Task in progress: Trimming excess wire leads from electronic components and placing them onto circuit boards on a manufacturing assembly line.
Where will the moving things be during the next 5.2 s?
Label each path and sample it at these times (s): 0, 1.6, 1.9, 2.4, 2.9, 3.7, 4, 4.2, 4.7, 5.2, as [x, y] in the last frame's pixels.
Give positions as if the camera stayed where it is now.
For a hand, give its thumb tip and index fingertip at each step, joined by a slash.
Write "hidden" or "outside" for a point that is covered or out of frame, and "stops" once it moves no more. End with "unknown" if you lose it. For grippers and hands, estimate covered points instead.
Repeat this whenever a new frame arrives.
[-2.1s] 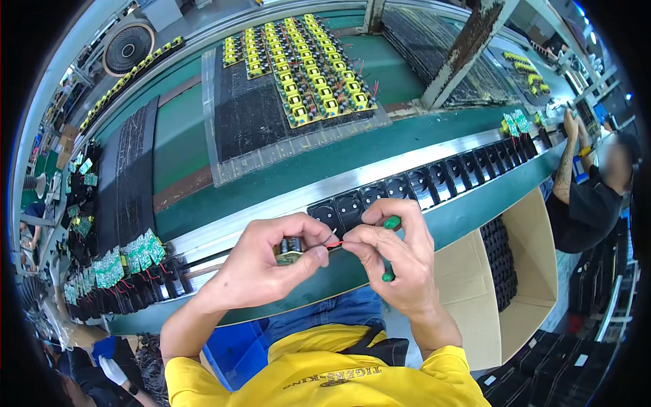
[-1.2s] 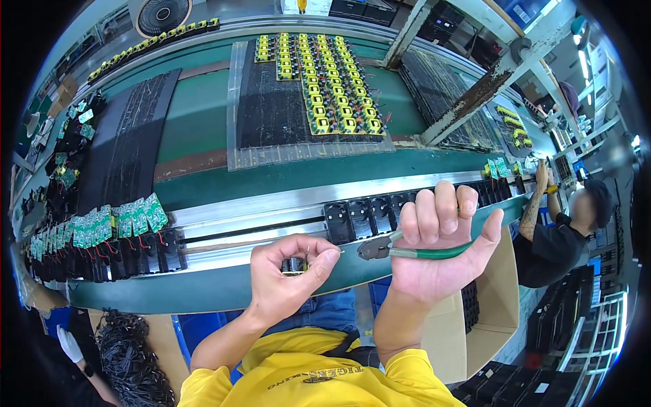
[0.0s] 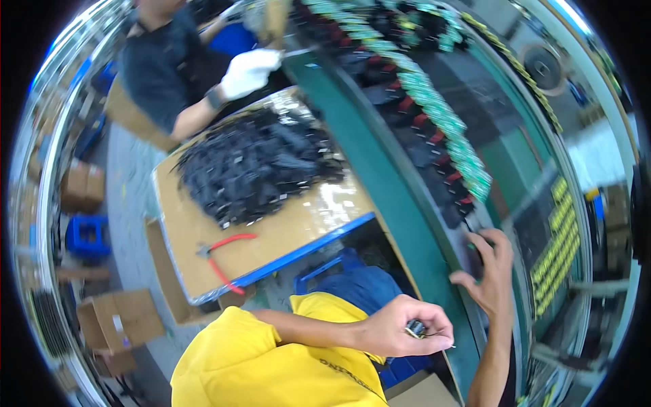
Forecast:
red-handled wire cutters: [222, 257] [430, 344] [522, 361] [539, 342] [547, 331] [497, 333] [497, 333] [496, 333] [490, 332] [489, 333]
small circuit board with wire leads: [416, 329] [379, 334] [440, 343] [461, 317] [472, 306] [470, 310] stops
left hand: [442, 343]/[445, 338] [405, 339]/[414, 333] [456, 339]/[470, 340] [471, 329]/[481, 321] [482, 321]/[484, 314] [484, 322]/[482, 318] [482, 322]/[482, 317] [481, 322]/[481, 318] stops
right hand: [449, 277]/[470, 237] [398, 324]/[413, 314] [464, 342]/[486, 337] [487, 331]/[501, 329] [501, 320]/[519, 314] [459, 325]/[479, 314] [461, 326]/[482, 314] [460, 327]/[481, 315] [454, 328]/[474, 315] [457, 329]/[475, 316]

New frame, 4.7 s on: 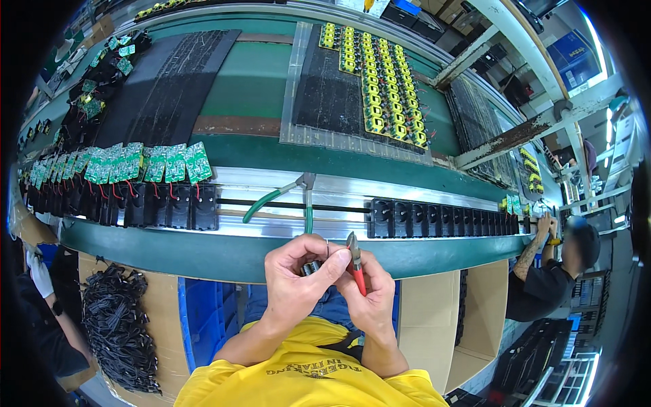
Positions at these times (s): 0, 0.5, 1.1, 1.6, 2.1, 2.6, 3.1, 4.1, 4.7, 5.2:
green-handled pliers: [290, 197] [290, 197] [290, 197] [290, 197] [290, 197] [256, 196] [351, 220] [509, 229] [516, 237] [357, 255]
red-handled wire cutters: [356, 263] [356, 263] [395, 242] [196, 378] [169, 394] [169, 394] [169, 394] hidden hidden hidden
small circuit board with wire leads: [310, 268] [310, 269] [310, 272] [301, 397] outside [220, 326] [232, 251] [320, 216] [294, 219] [294, 194]
black plastic housing: [382, 218] [382, 218] [382, 218] [382, 218] [382, 218] [382, 218] [351, 217] [322, 216] [302, 227] [327, 216]
black plastic housing: [402, 219] [402, 219] [402, 219] [402, 219] [402, 219] [402, 219] [373, 219] [347, 218] [328, 227] [368, 208]
row of black plastic housings: [465, 223] [465, 223] [465, 223] [465, 223] [465, 223] [465, 223] [465, 223] [434, 221] [421, 227] [433, 215]
left hand: [341, 259]/[336, 258] [342, 261]/[333, 261] [341, 261]/[338, 260] outside outside [249, 312]/[243, 311] [265, 237]/[260, 237] [340, 222]/[337, 220] [314, 221]/[312, 219] [307, 204]/[307, 202]
right hand: [333, 277]/[336, 249] [336, 276]/[337, 251] [366, 253]/[370, 223] [211, 362]/[184, 360] [201, 395]/[179, 388] [241, 238]/[254, 180] [360, 211]/[353, 199] [506, 221]/[510, 220] [511, 228]/[511, 229] [335, 254]/[339, 232]

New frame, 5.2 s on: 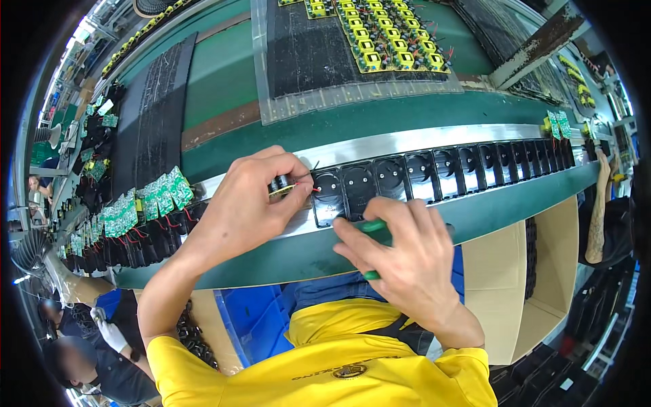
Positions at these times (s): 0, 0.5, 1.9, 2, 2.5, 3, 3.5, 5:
green-handled pliers: [378, 238] [371, 227] [371, 225] [370, 227] [388, 182] [338, 171] [348, 162] [383, 222]
small circuit board with wire leads: [280, 186] [282, 183] [295, 183] [294, 184] [287, 192] [292, 194] [295, 197] [311, 193]
left hand: [299, 192]/[298, 189] [300, 190]/[299, 186] [302, 191]/[301, 187] [302, 190]/[300, 184] [294, 191]/[303, 186] [296, 187]/[307, 185] [301, 189]/[305, 187] [315, 186]/[320, 181]
right hand: [349, 243]/[344, 218] [345, 232]/[340, 219] [348, 231]/[337, 216] [348, 233]/[335, 210] [445, 122]/[389, 117] [385, 113]/[351, 124] [397, 110]/[362, 92] [361, 225]/[346, 211]

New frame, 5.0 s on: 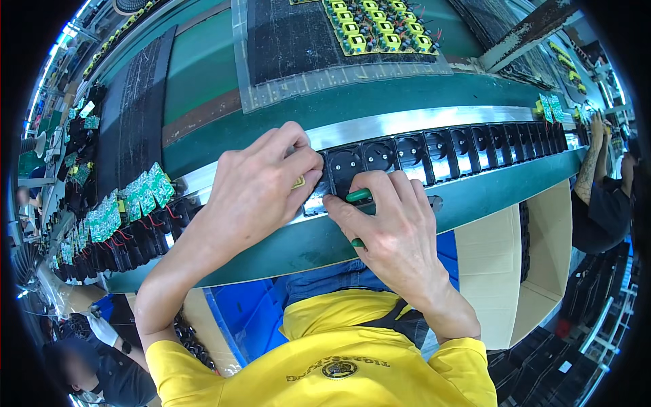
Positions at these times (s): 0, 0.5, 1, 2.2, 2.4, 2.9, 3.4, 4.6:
green-handled pliers: [374, 208] [371, 166] [333, 144] [375, 210] [474, 194] [483, 187] [534, 212] [471, 181]
small circuit board with wire leads: [296, 181] [299, 183] hidden [299, 117] [235, 148] [188, 171] stops
small circuit board with wire leads: outside outside outside outside outside outside [300, 8] [349, 233]
black plastic housing: [317, 187] [317, 187] [317, 187] [332, 181] [248, 211] [204, 213] stops
left hand: [300, 173]/[305, 168] [302, 178]/[300, 178] [306, 179]/[303, 176] [301, 172]/[321, 140] [246, 204]/[260, 181] [241, 84]/[254, 64] [301, 11]/outside [380, 233]/[389, 207]
right hand: [350, 212]/[334, 198] [409, 94]/[349, 110] [356, 84]/[320, 96] [352, 218]/[342, 194] [422, 196]/[423, 169] [454, 208]/[457, 128] [575, 192]/[544, 210] [391, 210]/[396, 193]

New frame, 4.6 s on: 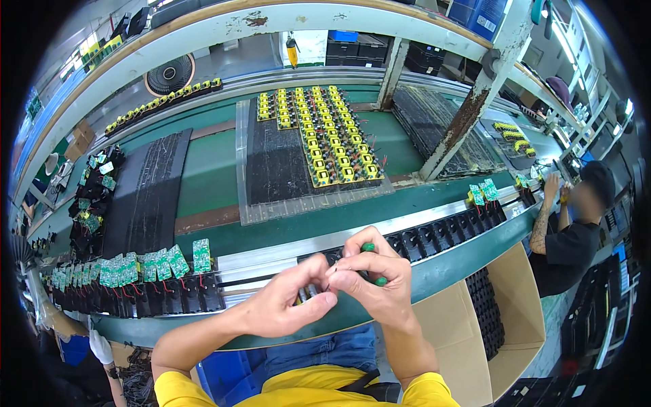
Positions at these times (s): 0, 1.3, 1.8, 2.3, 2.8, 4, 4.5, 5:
green-handled pliers: [374, 263] [346, 294] [347, 294] [350, 287] [331, 247] [350, 290] stops
small circuit board with wire leads: [305, 294] [279, 256] [278, 256] [283, 261] [284, 257] [288, 256] stops
left hand: [326, 299]/[332, 284] [290, 263]/[288, 261] [289, 264]/[286, 262] [287, 268]/[290, 264] [289, 267]/[293, 267] [297, 267]/[301, 266] [299, 263]/[299, 262] [297, 263]/[301, 261]
right hand: [329, 283]/[330, 272] [324, 296]/[322, 289] [325, 296]/[322, 289] [324, 286]/[322, 271] [357, 213]/[332, 221] [333, 294]/[326, 284] stops

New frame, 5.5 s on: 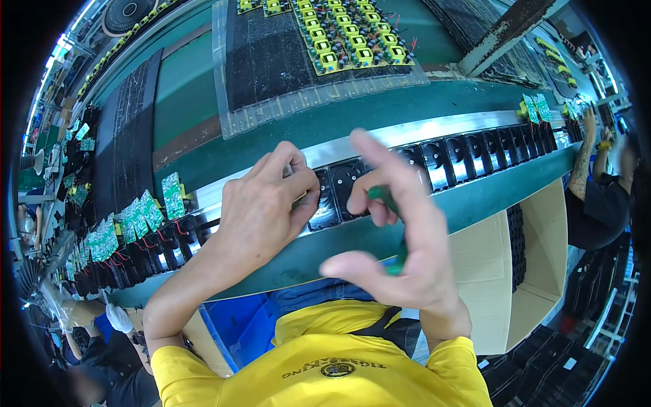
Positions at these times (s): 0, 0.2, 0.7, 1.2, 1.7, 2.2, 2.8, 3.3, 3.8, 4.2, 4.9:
green-handled pliers: [389, 222] [370, 179] [344, 156] [358, 194] [367, 220] [493, 176] [502, 164] [518, 196] [424, 175] [433, 214] [401, 220]
small circuit board with wire leads: [296, 193] [302, 193] [300, 192] [298, 190] [295, 152] [219, 174] [186, 189] stops
small circuit board with wire leads: [276, 8] [276, 8] [276, 8] [276, 8] [276, 8] [276, 8] [276, 8] [275, 29] [326, 163] [317, 230] [275, 193]
black plastic housing: [321, 199] [321, 199] [321, 199] [321, 199] [321, 200] [238, 232] [209, 235] [209, 235] [209, 235] [209, 235] hidden
row of black plastic housings: [454, 160] [454, 160] [454, 160] [454, 160] [454, 160] [460, 162] [451, 165] [474, 159] stops
left hand: [306, 194]/[305, 192] [307, 194]/[306, 189] [310, 195]/[308, 191] [305, 194]/[306, 185] [287, 167]/[301, 148] [228, 220]/[241, 202] [249, 43]/[254, 20] [275, 38]/[269, 28] [327, 186]/[337, 147] [349, 241]/[349, 213] [312, 198]/[305, 197]
right hand: [341, 221]/[330, 188] [374, 138]/[344, 123] [337, 118]/[318, 112] [332, 115]/[318, 132] [341, 229]/[334, 213] [457, 171]/[467, 156] [482, 154]/[490, 152] [478, 192]/[484, 169] [368, 188]/[366, 143] [363, 210]/[358, 194] [360, 220]/[358, 201]

